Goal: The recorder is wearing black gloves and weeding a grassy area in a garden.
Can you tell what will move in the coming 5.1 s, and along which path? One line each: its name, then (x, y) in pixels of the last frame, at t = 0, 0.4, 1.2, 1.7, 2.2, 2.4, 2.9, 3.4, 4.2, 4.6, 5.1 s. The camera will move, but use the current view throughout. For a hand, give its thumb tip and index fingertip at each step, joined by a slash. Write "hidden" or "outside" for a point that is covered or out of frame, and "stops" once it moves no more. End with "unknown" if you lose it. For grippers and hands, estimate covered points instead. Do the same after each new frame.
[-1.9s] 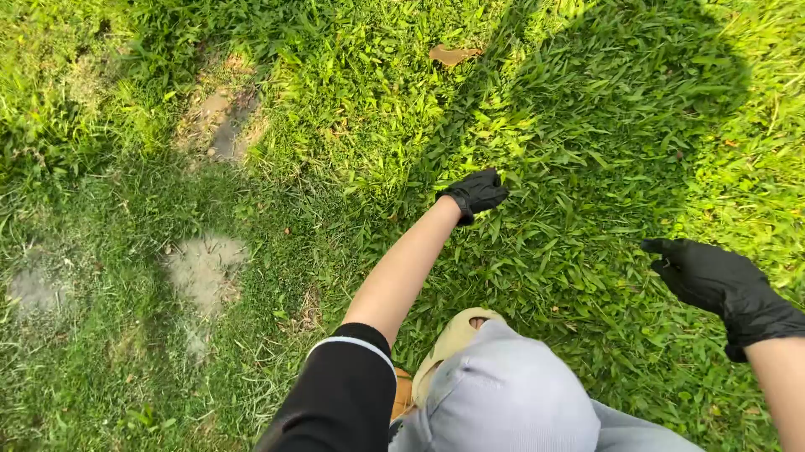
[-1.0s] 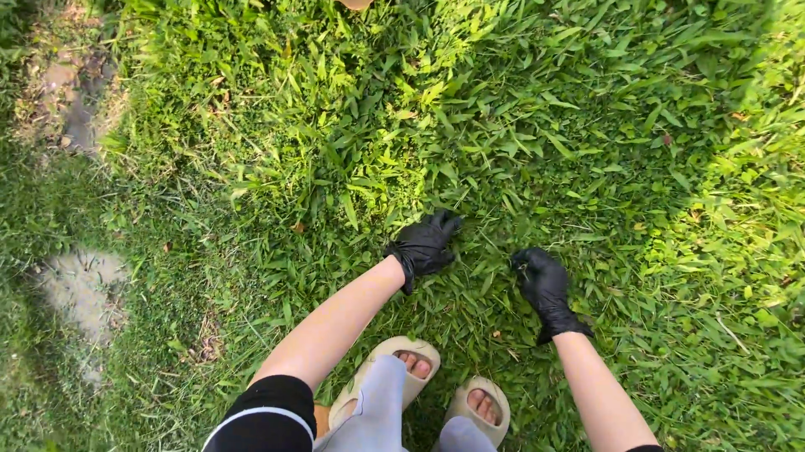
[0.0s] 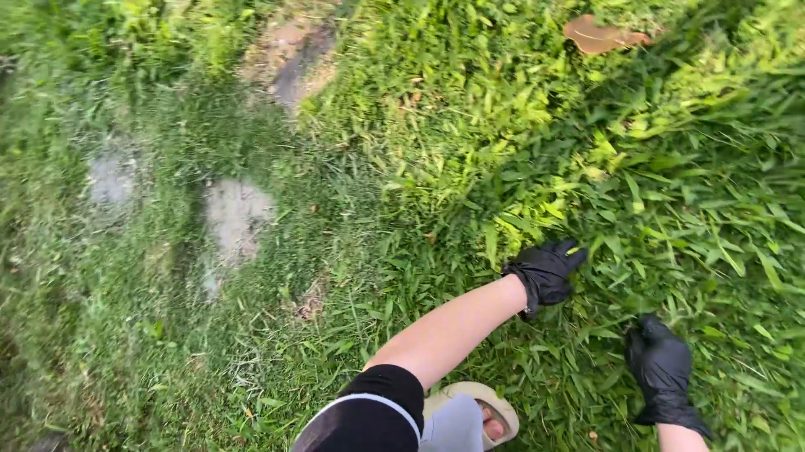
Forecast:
left hand: (566, 288)/(586, 251) (534, 275)/(566, 261) (566, 249)/(561, 220) (561, 223)/(565, 219) (532, 249)/(541, 248) (525, 249)/(528, 250) (571, 326)/(580, 325) (577, 200)/(574, 181) (544, 255)/(540, 260) (582, 275)/(585, 269) (582, 282)/(591, 266)
right hand: (628, 327)/(636, 315) (603, 360)/(606, 340) (641, 299)/(647, 294) (711, 418)/(730, 400) (685, 289)/(710, 263) (698, 307)/(696, 299) (706, 364)/(752, 360) (685, 372)/(687, 361) (718, 328)/(720, 340) (698, 414)/(692, 404) (663, 358)/(656, 346)

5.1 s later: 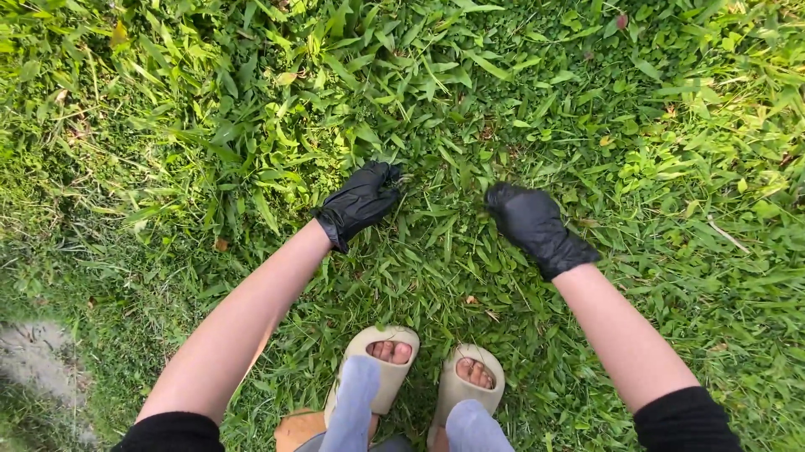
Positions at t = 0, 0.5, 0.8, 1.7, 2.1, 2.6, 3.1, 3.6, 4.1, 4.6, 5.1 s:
left hand: (397, 193)/(398, 171) (375, 188)/(371, 156) (375, 190)/(380, 156) (428, 236)/(418, 215) (425, 231)/(427, 208) (474, 195)/(460, 184) (450, 193)/(438, 186) (436, 208)/(434, 178) (413, 181)/(417, 171) (419, 180)/(422, 168) (429, 188)/(418, 172)
right hand: (500, 205)/(490, 199) (473, 207)/(470, 182) (436, 219)/(424, 212) (483, 222)/(486, 210) (596, 225)/(604, 223) (471, 225)/(468, 204) (612, 200)/(611, 194) (520, 222)/(537, 228) (539, 178)/(561, 151) (502, 160)/(498, 142) (493, 107)/(523, 74)

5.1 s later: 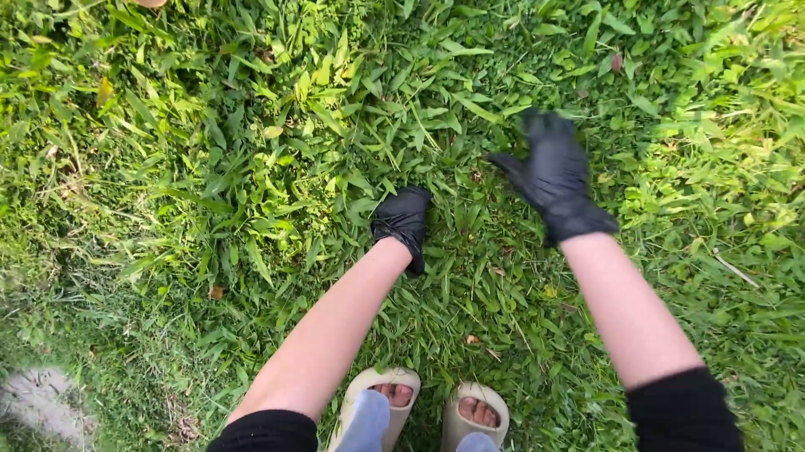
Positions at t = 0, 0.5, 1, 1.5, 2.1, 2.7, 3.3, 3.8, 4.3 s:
left hand: (430, 227)/(418, 210) (431, 233)/(425, 208) (494, 102)/(492, 94) (486, 202)/(490, 194) (421, 295)/(409, 269) (494, 320)/(476, 294) (524, 223)/(531, 159) (540, 218)/(534, 176) (509, 226)/(498, 221)
right hand: (493, 154)/(523, 122) (526, 237)/(521, 227) (544, 228)/(555, 201) (540, 232)/(552, 209) (593, 314)/(604, 274) (627, 350)/(628, 310) (558, 196)/(551, 183) (614, 230)/(628, 191) (550, 160)/(549, 149)

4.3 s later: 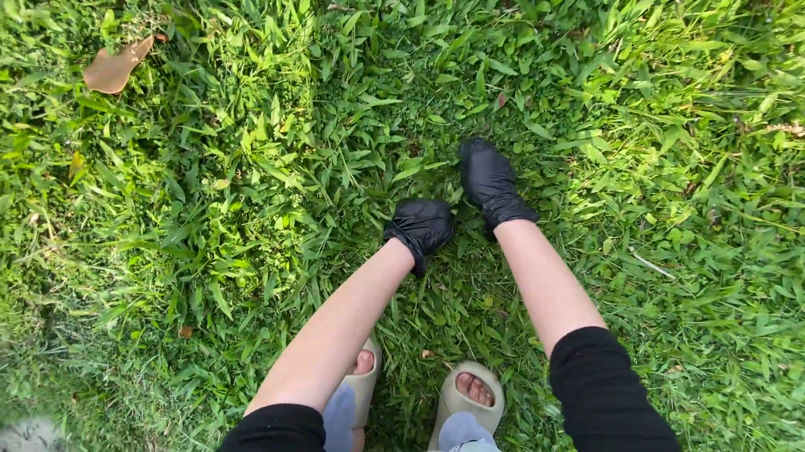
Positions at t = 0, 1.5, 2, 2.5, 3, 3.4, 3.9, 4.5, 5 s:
small dry brown leaf scrap: hidden hidden hidden hidden hidden (472, 163) (542, 172) (568, 167) hidden
left hand: (444, 220)/(436, 217) (407, 123)/(407, 117) (411, 171)/(415, 164) (421, 125)/(393, 107) (420, 125)/(412, 122) (410, 158)/(403, 157) (393, 161)/(382, 145) (375, 161)/(375, 151) (392, 198)/(393, 196)
right hand: (466, 161)/(465, 152) (518, 181)/(514, 157) (461, 131)/(461, 123) (465, 201)/(461, 186) (463, 186)/(471, 136) (477, 174)/(474, 158) (545, 176)/(554, 166) (459, 226)/(467, 219) (503, 207)/(510, 178)

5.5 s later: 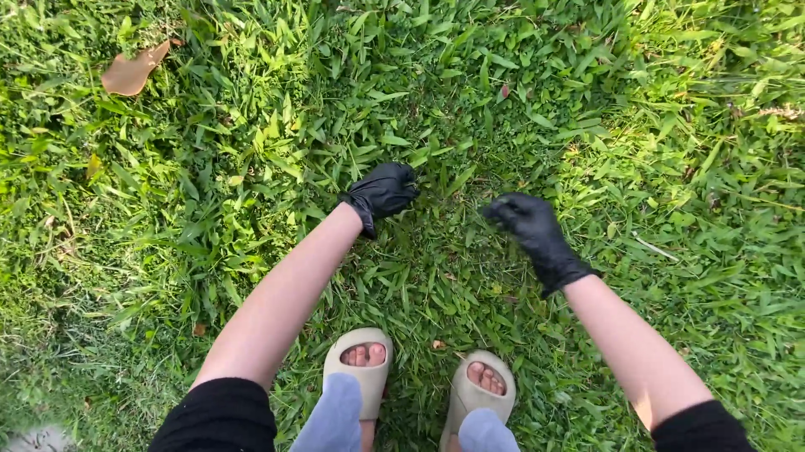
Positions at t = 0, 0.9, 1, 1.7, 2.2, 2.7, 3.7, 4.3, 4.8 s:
thin green grass stalk: hidden hidden hidden hidden hidden hidden (529, 185) (579, 233) hidden
left hand: (415, 192)/(412, 184) (440, 199)/(442, 184) (447, 196)/(445, 180) (468, 170)/(458, 152) (474, 158)/(473, 156) (472, 197)/(473, 195) (501, 180)/(497, 174) (470, 219)/(469, 215) (501, 165)/(504, 132)
right hand: (496, 207)/(489, 204) (584, 226)/(579, 218) (579, 216)/(583, 207) (595, 229)/(600, 219) (536, 252)/(527, 237) (502, 183)/(498, 169) (511, 206)/(521, 178) (577, 239)/(579, 221) (550, 127)/(553, 96)

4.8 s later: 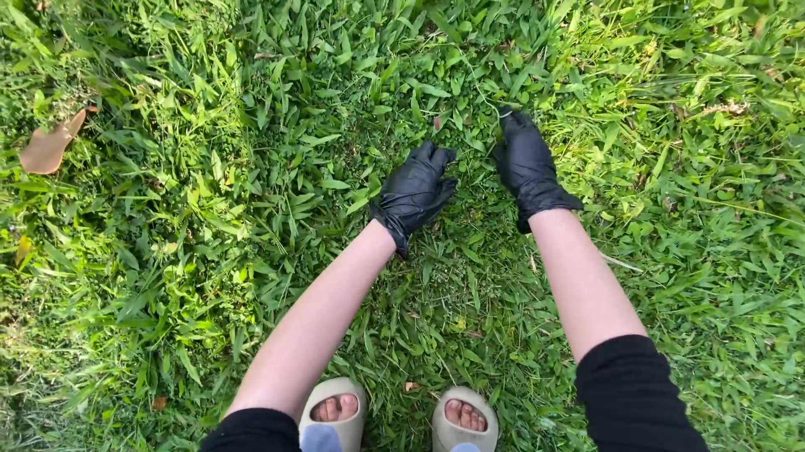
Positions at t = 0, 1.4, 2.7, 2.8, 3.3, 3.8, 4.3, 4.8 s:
tuft of green grass blades: hidden hidden (448, 200) (502, 198) hidden hidden hidden hidden
clump of leafy green weeds: hidden hidden hidden hidden hidden hidden (376, 175) (478, 239)
left hand: (455, 185)/(453, 153) (428, 230)/(437, 219) (379, 147)/(367, 145) (371, 148)/(364, 148) (367, 152)/(356, 150) (366, 164)/(365, 166) (370, 242)/(380, 239) (308, 216)/(304, 209)
right hand: (501, 140)/(499, 110) (455, 171)/(448, 153) (455, 198)/(454, 185) (501, 201)/(504, 190) (426, 175)/(426, 152) (475, 222)/(474, 206) (400, 178)/(400, 156) (493, 236)/(484, 219)

